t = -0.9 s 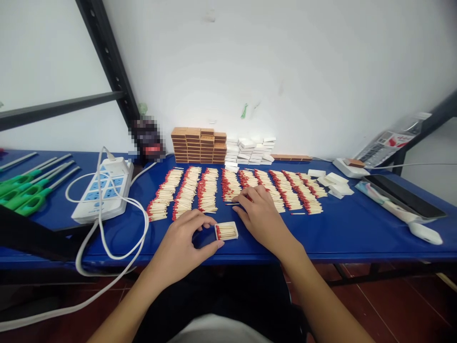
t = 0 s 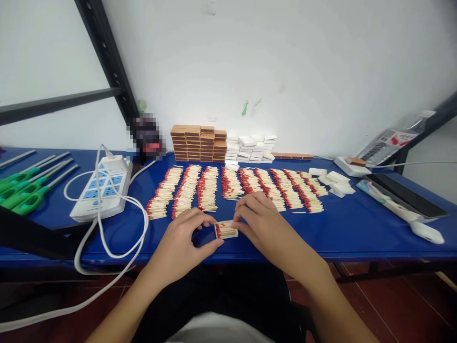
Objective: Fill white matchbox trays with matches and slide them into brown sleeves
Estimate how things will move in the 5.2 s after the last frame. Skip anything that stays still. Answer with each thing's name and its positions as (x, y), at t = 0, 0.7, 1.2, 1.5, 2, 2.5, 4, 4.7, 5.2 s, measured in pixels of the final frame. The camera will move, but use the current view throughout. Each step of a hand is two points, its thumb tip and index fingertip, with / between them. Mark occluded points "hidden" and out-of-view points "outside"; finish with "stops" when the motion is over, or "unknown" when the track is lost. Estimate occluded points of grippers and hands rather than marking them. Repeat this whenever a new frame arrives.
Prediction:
red-tipped wooden match: hidden hidden hidden (232, 199) (232, 201) (236, 208) hidden hidden hidden
red-tipped wooden match: hidden hidden hidden hidden hidden hidden (231, 200) (231, 202) (228, 226)
right hand: (233, 221)/(236, 224) (229, 223)/(230, 228) (232, 213)/(231, 218) (240, 204)/(234, 201) (239, 204)/(232, 202) (235, 205)/(238, 209) (240, 200)/(240, 203) (235, 200)/(235, 202) (234, 219)/(235, 224)

